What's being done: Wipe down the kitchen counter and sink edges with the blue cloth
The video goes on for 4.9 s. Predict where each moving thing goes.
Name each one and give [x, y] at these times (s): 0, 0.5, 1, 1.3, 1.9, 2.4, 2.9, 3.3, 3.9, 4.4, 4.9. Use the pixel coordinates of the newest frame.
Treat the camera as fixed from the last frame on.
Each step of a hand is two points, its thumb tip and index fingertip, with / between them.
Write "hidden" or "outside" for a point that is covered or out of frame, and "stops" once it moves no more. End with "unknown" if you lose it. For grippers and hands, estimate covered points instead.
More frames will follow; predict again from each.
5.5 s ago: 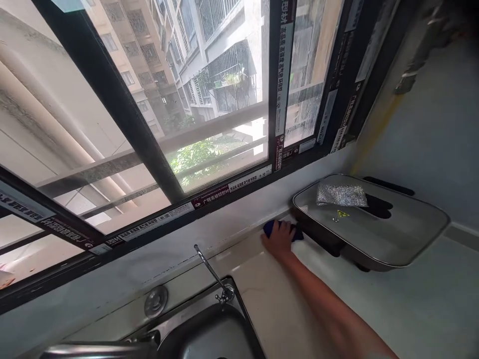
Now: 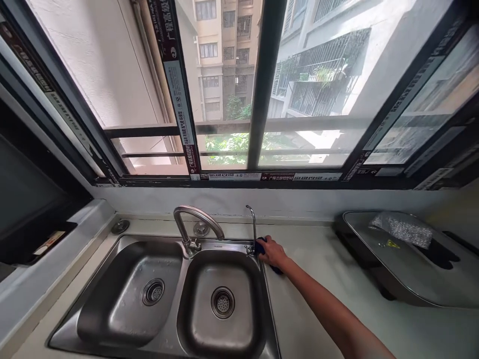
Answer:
blue cloth: [266, 255] [272, 283] [290, 349] outside outside outside outside [182, 310] [171, 298] [151, 357] outside
right hand: [262, 255]/[258, 242] [266, 280]/[262, 267] [281, 343]/[272, 316] outside/[279, 349] outside outside/[198, 357] [167, 349]/[170, 331] [175, 297]/[179, 285] [166, 295]/[168, 283] outside/[150, 354] outside/[224, 357]

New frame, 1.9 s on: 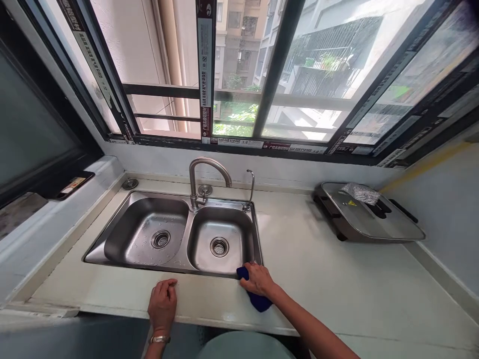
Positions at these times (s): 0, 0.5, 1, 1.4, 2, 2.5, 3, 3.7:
blue cloth: [254, 291] [214, 285] [188, 271] [189, 245] [179, 237] [167, 269] [231, 279] [265, 282]
left hand: [170, 287]/[175, 283] [168, 288]/[174, 286] [167, 289]/[174, 287] [166, 291]/[174, 288] [164, 293]/[173, 289] [164, 293]/[172, 290] [166, 289]/[172, 287] [151, 301]/[156, 295]
right hand: [242, 280]/[244, 273] [202, 277]/[203, 269] [180, 264]/[180, 256] [183, 236]/[185, 230] [175, 235]/[175, 228] [167, 273]/[166, 269] [221, 275]/[222, 270] [256, 277]/[251, 266]

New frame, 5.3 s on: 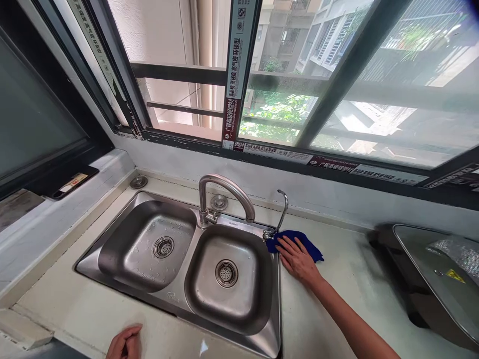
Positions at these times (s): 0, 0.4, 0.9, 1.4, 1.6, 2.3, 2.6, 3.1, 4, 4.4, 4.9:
blue cloth: [296, 245] [298, 241] [300, 241] [304, 253] [297, 267] [309, 333] outside [309, 307] [310, 298] outside outside
right hand: [283, 256]/[276, 246] [286, 249]/[276, 242] [285, 239]/[275, 230] [280, 240]/[275, 232] [280, 244]/[277, 236] [287, 301]/[278, 286] [294, 340]/[278, 317] [288, 276]/[278, 265] [294, 269]/[284, 254] [300, 339]/[283, 314] outside/[282, 345]

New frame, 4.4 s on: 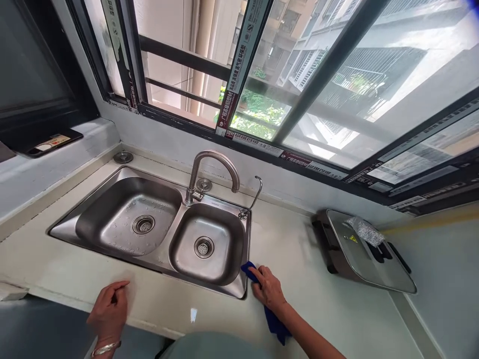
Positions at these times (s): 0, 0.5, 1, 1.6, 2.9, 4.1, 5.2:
blue cloth: [270, 307] [275, 332] [266, 282] [269, 340] [266, 333] [212, 284] [226, 288]
left hand: [117, 289]/[125, 285] [117, 289]/[126, 285] [117, 289]/[126, 285] [117, 289]/[127, 284] [118, 288]/[127, 283] [205, 289]/[199, 267] [210, 273]/[208, 268]
right hand: [259, 286]/[249, 270] [259, 306]/[246, 291] [254, 258]/[248, 247] [252, 311]/[244, 295] [245, 308]/[240, 298] [228, 264]/[226, 258] [255, 271]/[244, 264]

